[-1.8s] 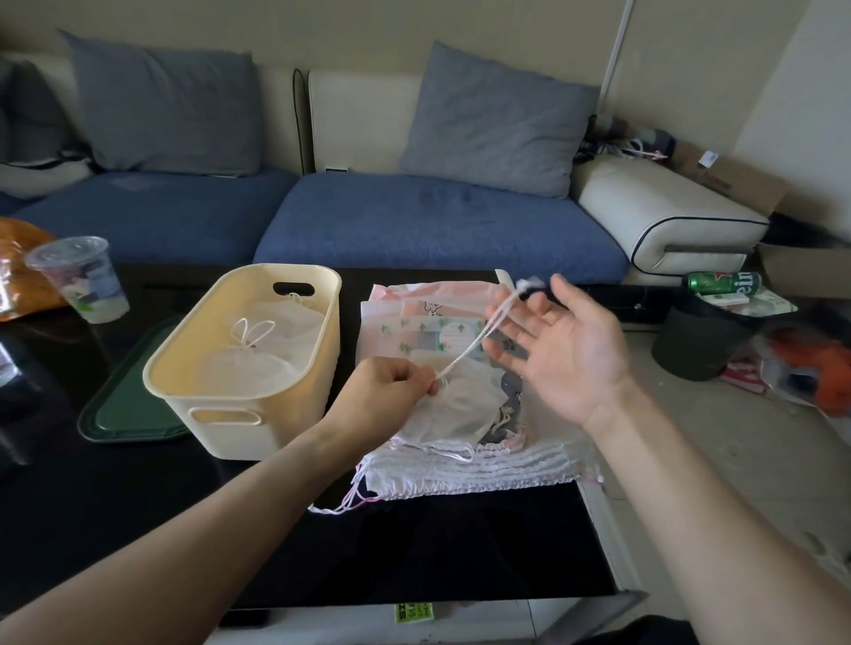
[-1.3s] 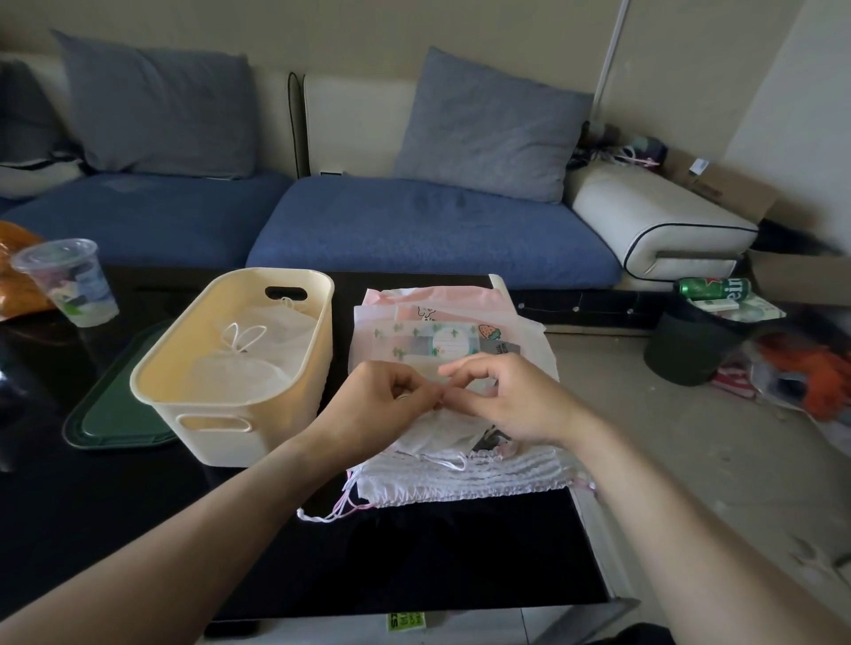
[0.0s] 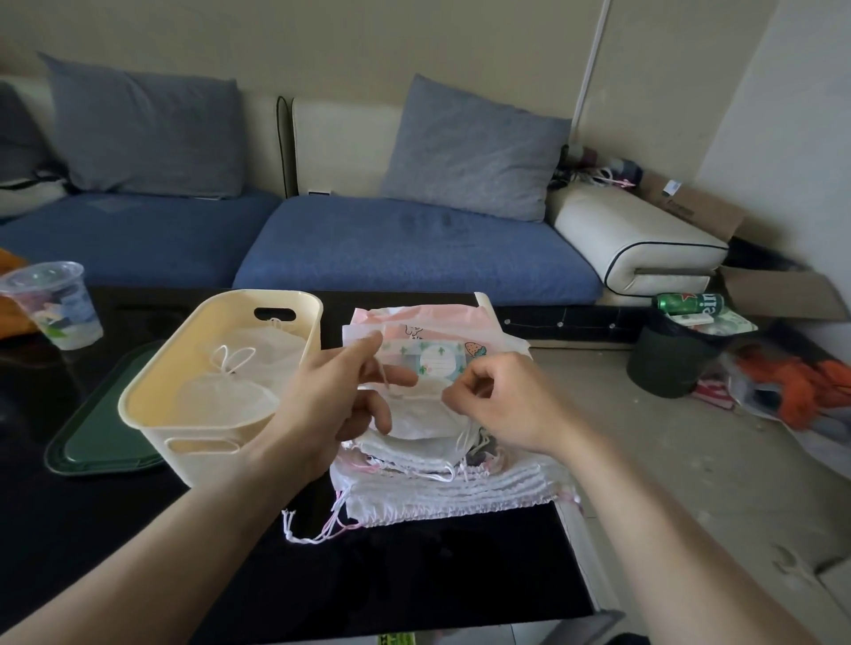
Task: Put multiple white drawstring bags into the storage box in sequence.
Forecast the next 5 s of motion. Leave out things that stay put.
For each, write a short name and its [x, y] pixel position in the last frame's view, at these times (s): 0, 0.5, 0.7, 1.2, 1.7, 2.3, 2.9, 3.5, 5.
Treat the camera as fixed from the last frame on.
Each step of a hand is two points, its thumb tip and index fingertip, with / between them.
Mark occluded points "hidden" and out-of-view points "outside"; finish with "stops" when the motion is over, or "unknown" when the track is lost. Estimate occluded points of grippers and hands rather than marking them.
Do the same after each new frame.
small white drawstring bag: [423, 414] [427, 426] [427, 426] [433, 438] [423, 439] [439, 437] [436, 433] [429, 439] [415, 434]
left hand: [375, 333]/[388, 375] [409, 385]/[423, 399] [403, 380]/[420, 394] [411, 409]/[419, 429] [405, 389]/[408, 415] [424, 395]/[417, 404] [425, 387]/[428, 410] [428, 384]/[417, 392] [406, 369]/[404, 391]
right hand: [443, 392]/[460, 410] [432, 371]/[441, 384] [431, 372]/[443, 390] [427, 389]/[439, 406] [411, 415]/[418, 405] [435, 401]/[439, 404] [440, 387]/[444, 389] [427, 411]/[435, 398] [402, 402]/[409, 385]

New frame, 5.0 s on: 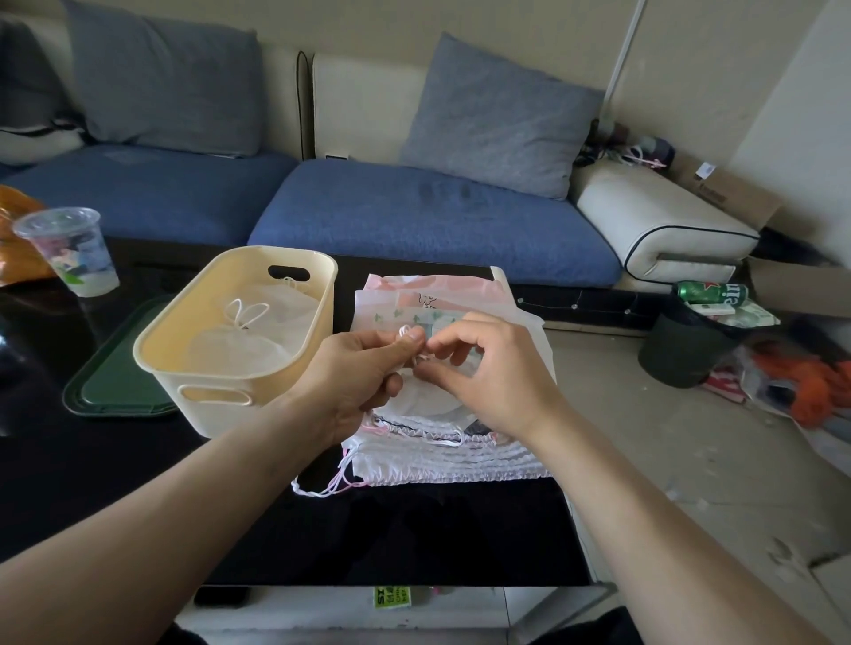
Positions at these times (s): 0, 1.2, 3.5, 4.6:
small white drawstring bag: [425, 398] [411, 404] [303, 311] [300, 320]
small white drawstring bag: hidden hidden [402, 385] [432, 378]
left hand: [421, 332]/[417, 354] [403, 345]/[400, 364] [300, 339]/[290, 340] [400, 347]/[401, 370]
right hand: [415, 365]/[423, 349] [439, 446]/[472, 447] [409, 371]/[420, 345] [449, 364]/[472, 348]

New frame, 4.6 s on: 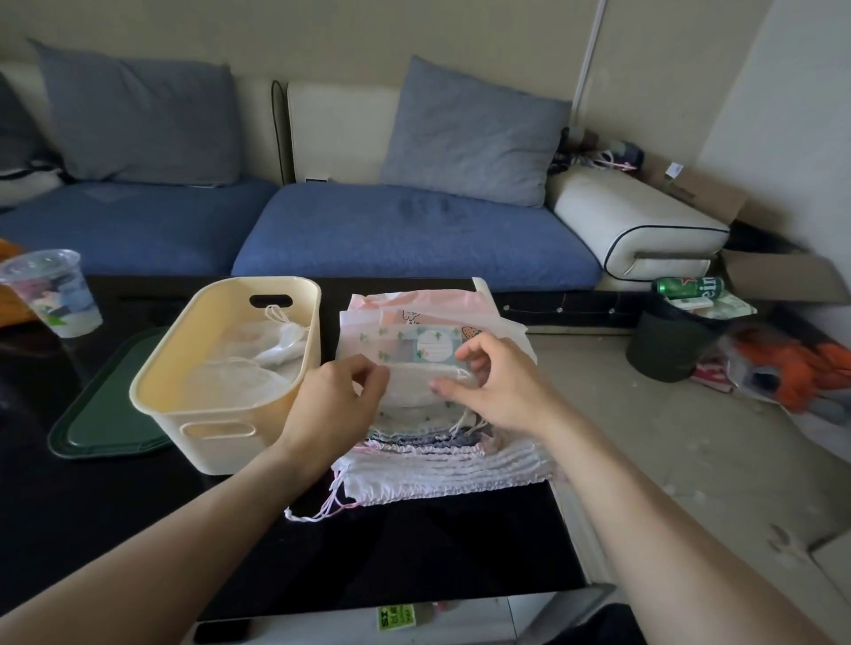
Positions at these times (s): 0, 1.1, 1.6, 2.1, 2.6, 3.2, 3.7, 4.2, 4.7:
small white drawstring bag: [416, 394] [429, 387] [431, 390] [433, 396] [439, 398] [449, 404] [418, 401] [423, 407] [435, 395]
left hand: [383, 366]/[384, 388] [374, 367]/[353, 411] [392, 351]/[385, 383] [389, 351]/[375, 389] [406, 389]/[383, 410] [413, 377]/[380, 406] [454, 373]/[455, 395] [434, 405]/[447, 351] [377, 378]/[364, 362]
right hand: [431, 379]/[454, 361] [512, 358]/[485, 352] [499, 367]/[488, 381] [497, 350]/[483, 368] [474, 377]/[470, 402] [499, 385]/[503, 411] [428, 402]/[438, 415] [415, 416]/[413, 420] [503, 345]/[502, 340]

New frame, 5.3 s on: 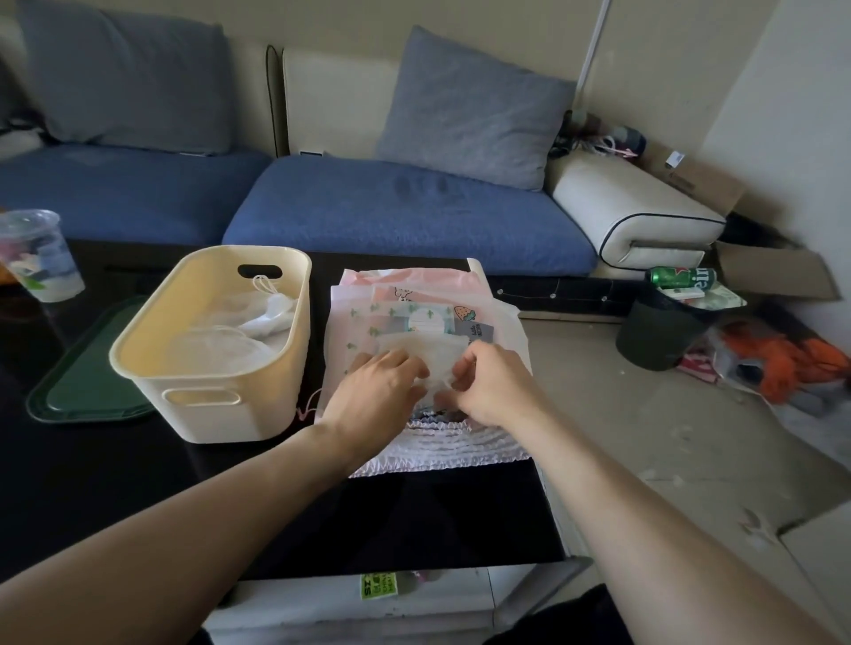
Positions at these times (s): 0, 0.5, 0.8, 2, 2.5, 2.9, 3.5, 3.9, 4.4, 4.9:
small white drawstring bag: [428, 366] [433, 378] [422, 382] [414, 387] [416, 398] [424, 404] [428, 412] [415, 412] [414, 408] [402, 408]
left hand: [424, 382]/[426, 367] [413, 383]/[416, 390] [412, 378]/[410, 385] [390, 348]/[398, 368] [414, 354]/[407, 335] [429, 353]/[433, 311] [435, 375]/[435, 362] [430, 376]/[433, 347] [407, 382]/[421, 365] [403, 376]/[397, 383]
right hand: [427, 400]/[452, 377] [460, 311]/[459, 290] [420, 372]/[437, 382] [418, 386]/[436, 404] [413, 366]/[412, 374] [424, 385]/[415, 388] [415, 356]/[407, 383] [421, 361]/[406, 367] [424, 376]/[420, 394] [400, 402]/[402, 368]

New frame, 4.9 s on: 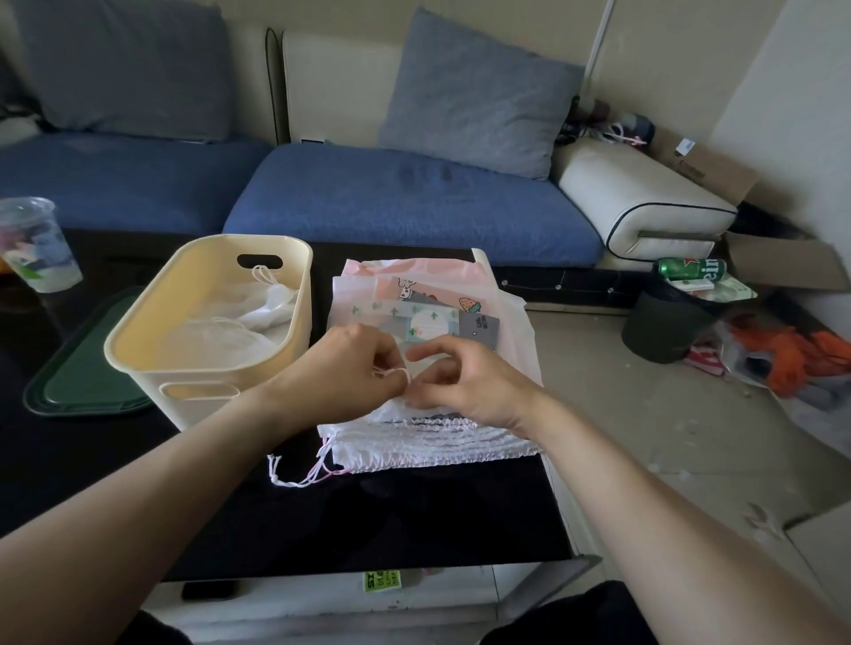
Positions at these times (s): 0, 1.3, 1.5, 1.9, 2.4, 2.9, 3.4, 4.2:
small white drawstring bag: [406, 403] [419, 385] [418, 381] [419, 376] [418, 372] [398, 381] [409, 385] [418, 403]
left hand: [407, 371]/[401, 378] [394, 349]/[391, 381] [394, 344]/[388, 363] [410, 360]/[405, 371] [390, 346]/[381, 367] [383, 340]/[376, 370] [387, 329]/[399, 351] [408, 377]/[424, 395]
right hand: [404, 397]/[405, 362] [421, 331]/[451, 367] [445, 308]/[471, 345] [517, 294]/[532, 316] [480, 311]/[497, 306] [405, 396]/[410, 377] [419, 372]/[421, 355] [403, 350]/[416, 363]

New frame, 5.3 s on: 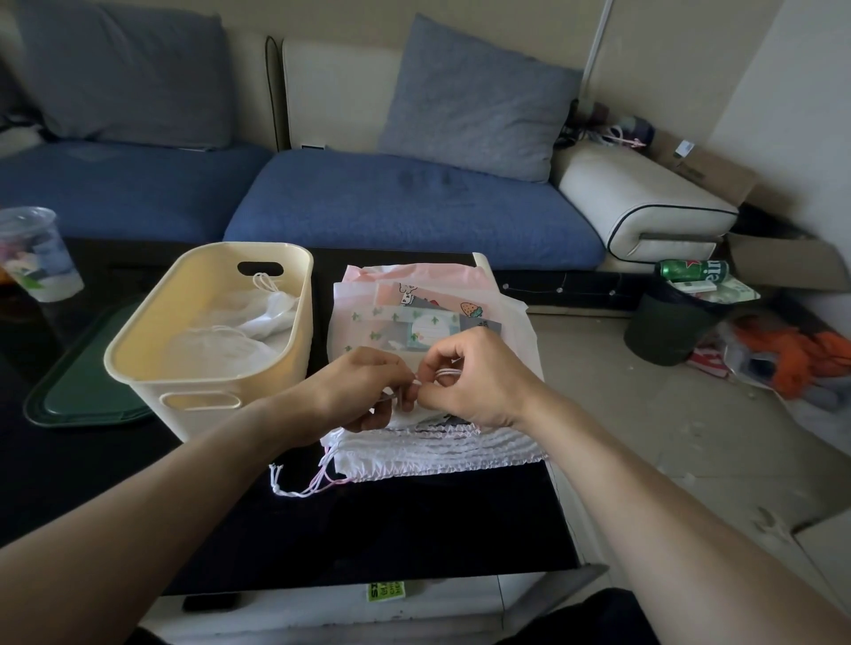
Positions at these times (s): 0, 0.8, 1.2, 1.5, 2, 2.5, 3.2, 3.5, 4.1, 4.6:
small white drawstring bag: [414, 407] [418, 394] [405, 387] [400, 391] [389, 384] [387, 383] [392, 393] [388, 397] [395, 400] [399, 400]
left hand: [408, 377]/[407, 401] [414, 366]/[406, 395] [400, 336]/[414, 345] [397, 334]/[411, 343] [390, 329]/[401, 340] [399, 331]/[406, 340] [399, 356]/[414, 342] [410, 361]/[417, 354] [403, 358]/[403, 360] [402, 355]/[402, 355]
right hand: [407, 392]/[422, 391] [411, 354]/[417, 360] [389, 373]/[413, 359] [394, 373]/[417, 359] [388, 357]/[406, 359] [394, 354]/[414, 364] [396, 368]/[414, 373] [395, 375]/[412, 379] [402, 364]/[422, 383] [402, 365]/[424, 380]

